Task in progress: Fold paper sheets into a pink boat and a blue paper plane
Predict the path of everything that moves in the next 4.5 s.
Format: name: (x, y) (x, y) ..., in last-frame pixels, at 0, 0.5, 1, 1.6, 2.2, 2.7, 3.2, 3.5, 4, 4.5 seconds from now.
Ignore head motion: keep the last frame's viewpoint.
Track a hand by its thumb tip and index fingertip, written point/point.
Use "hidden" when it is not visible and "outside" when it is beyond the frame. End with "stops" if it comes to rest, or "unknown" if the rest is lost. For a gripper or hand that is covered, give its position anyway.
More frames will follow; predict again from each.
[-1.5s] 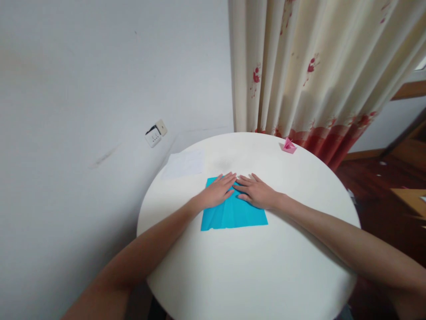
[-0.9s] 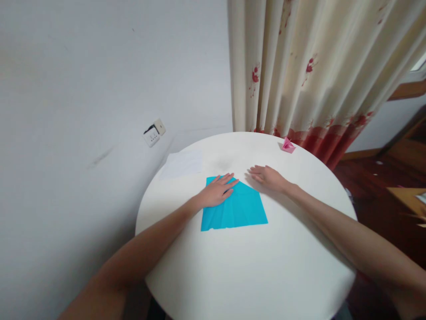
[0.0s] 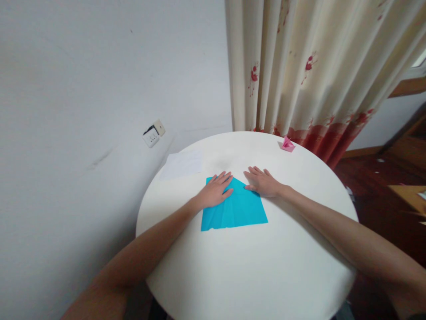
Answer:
left hand: (233, 191)/(235, 178) (234, 193)/(236, 189) (233, 196)/(236, 195) (224, 195)/(237, 199) (223, 195)/(236, 199) (223, 195)/(236, 199) (224, 195)/(235, 198) (223, 195)/(235, 197) (222, 195)/(234, 198) (225, 190)/(235, 185)
right hand: (245, 188)/(244, 173) (246, 188)/(244, 173) (246, 187)/(244, 175) (243, 185)/(239, 179) (243, 187)/(241, 185) (240, 182)/(239, 189) (237, 181)/(236, 192) (236, 184)/(234, 193) (235, 190)/(231, 190) (234, 196)/(232, 194)

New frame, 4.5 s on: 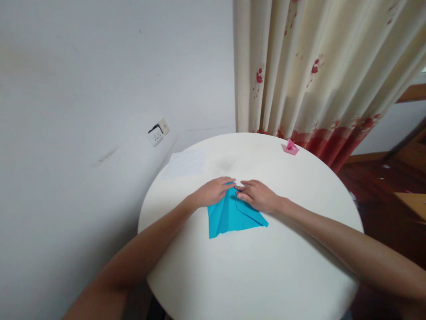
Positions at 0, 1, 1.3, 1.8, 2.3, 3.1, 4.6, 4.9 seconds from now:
right hand: (237, 197)/(234, 195) (237, 199)/(235, 198) (239, 199)/(235, 198) (240, 193)/(232, 185) (275, 232)/(259, 222) (248, 205)/(238, 200) (242, 192)/(236, 186) (241, 193)/(236, 186)

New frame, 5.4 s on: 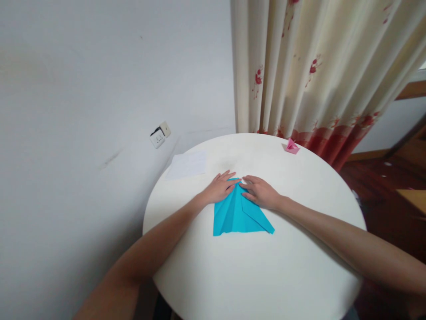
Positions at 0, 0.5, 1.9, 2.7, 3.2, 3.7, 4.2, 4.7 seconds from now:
left hand: (235, 186)/(241, 181) (236, 187)/(242, 181) (236, 189)/(242, 182) (234, 186)/(236, 177) (227, 185)/(222, 178) (222, 185)/(217, 178) (220, 184)/(218, 182) (228, 180)/(232, 180)

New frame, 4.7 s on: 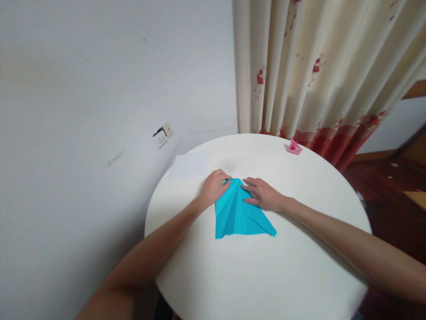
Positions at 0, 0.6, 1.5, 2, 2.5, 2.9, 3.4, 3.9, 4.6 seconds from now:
left hand: (230, 181)/(233, 181) (240, 199)/(241, 194) (233, 201)/(244, 201) (235, 201)/(244, 202) (235, 202)/(245, 206) (235, 202)/(246, 207) (235, 195)/(243, 196) (237, 188)/(242, 180) (238, 203)/(243, 203)

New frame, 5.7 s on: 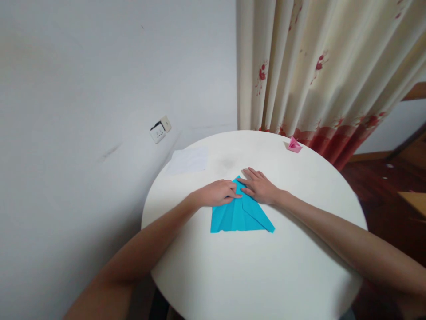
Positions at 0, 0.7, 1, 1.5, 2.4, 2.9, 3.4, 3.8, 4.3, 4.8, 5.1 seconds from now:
left hand: (236, 200)/(244, 201) (236, 200)/(244, 201) (237, 200)/(243, 201) (236, 199)/(243, 199) (235, 199)/(241, 201) (235, 199)/(241, 201) (229, 179)/(233, 179) (230, 180)/(233, 185) (239, 192)/(244, 181) (241, 200)/(243, 181) (240, 202)/(242, 181)
right hand: (241, 190)/(238, 179) (244, 193)/(238, 191) (243, 195)/(238, 192) (243, 195)/(238, 194) (242, 195)/(238, 191) (243, 196)/(240, 196) (244, 197)/(239, 196) (245, 195)/(239, 194) (248, 196)/(240, 195) (248, 196)/(240, 191) (244, 201)/(238, 193)

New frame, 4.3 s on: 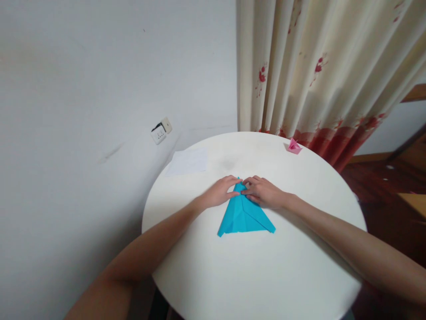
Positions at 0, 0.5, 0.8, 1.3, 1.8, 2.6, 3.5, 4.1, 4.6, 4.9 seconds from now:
left hand: (239, 193)/(244, 182) (241, 202)/(243, 182) (240, 203)/(242, 182) (237, 193)/(240, 179) (238, 198)/(243, 183) (234, 226)/(240, 186) (241, 198)/(240, 181) (237, 187)/(237, 176) (240, 194)/(243, 182) (241, 195)/(244, 182)
right hand: (248, 198)/(240, 196) (248, 198)/(240, 192) (244, 202)/(238, 194) stops

